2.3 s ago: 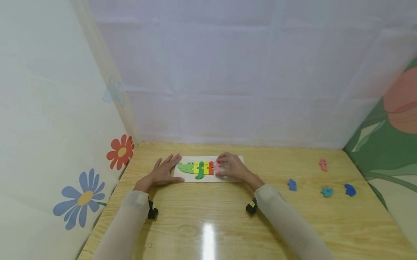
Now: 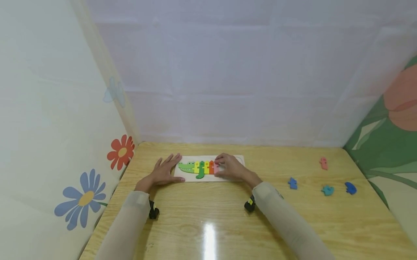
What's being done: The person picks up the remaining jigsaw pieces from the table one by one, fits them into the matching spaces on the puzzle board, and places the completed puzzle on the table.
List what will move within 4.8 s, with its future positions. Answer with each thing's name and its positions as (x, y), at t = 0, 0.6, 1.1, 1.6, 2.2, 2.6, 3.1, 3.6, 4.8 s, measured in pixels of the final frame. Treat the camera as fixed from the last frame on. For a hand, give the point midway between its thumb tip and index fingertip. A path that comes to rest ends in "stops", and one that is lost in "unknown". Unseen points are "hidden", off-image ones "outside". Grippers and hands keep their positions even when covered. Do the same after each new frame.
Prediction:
right hand: (207, 168) (208, 168) (208, 168) (213, 166) (222, 167) (229, 167) (237, 167) (247, 165) (271, 166)

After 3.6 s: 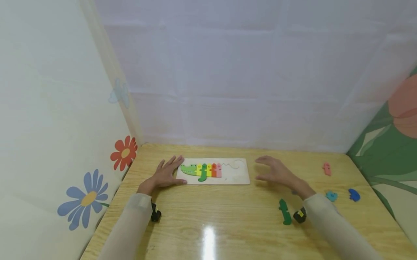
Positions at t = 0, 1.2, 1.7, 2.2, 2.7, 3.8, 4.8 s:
right hand: (249, 169) (273, 170) (284, 169) (294, 168) (303, 167) (316, 169) (319, 171)

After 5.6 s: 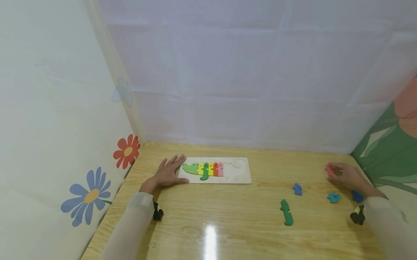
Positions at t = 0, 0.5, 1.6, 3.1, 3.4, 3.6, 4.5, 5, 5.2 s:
darker pink jigsaw piece: (330, 170) (328, 171) (319, 171) (316, 171) (315, 172) (314, 172) (310, 168) (306, 167) (304, 167)
right hand: (321, 172) (319, 172) (310, 171) (307, 172) (305, 172) (305, 172) (301, 167) (298, 166) (295, 166)

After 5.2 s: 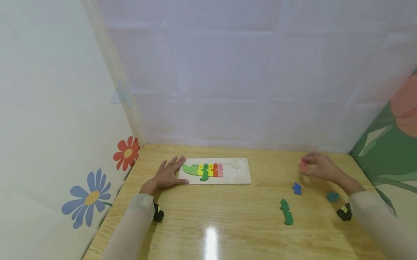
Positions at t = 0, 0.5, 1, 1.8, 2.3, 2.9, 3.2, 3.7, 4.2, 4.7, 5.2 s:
darker pink jigsaw piece: (303, 166) (297, 168) (289, 168) (276, 171) (269, 171) (261, 172) (257, 172) (253, 172) (247, 172) (243, 172) (238, 172)
right hand: (295, 165) (288, 168) (280, 168) (268, 169) (261, 171) (252, 171) (249, 172) (243, 173) (237, 173) (233, 172) (229, 172)

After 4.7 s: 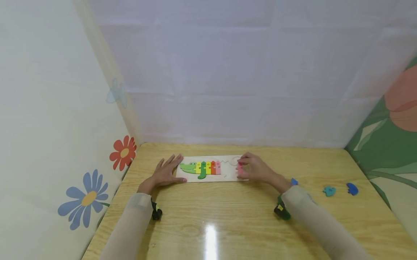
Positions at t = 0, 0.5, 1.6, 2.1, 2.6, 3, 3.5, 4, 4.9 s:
darker pink jigsaw piece: (240, 169) (236, 169) (227, 167) (225, 167) stops
right hand: (230, 170) (226, 169) (217, 167) (215, 168) stops

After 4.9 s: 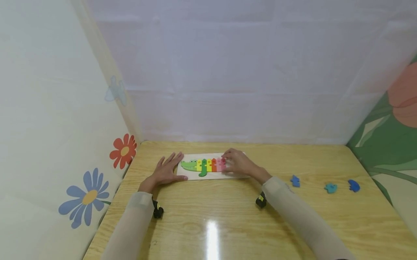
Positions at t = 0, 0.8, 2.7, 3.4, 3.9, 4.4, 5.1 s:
right hand: (215, 165) (223, 165) (254, 180) (266, 191) (273, 200) (275, 204) (275, 204)

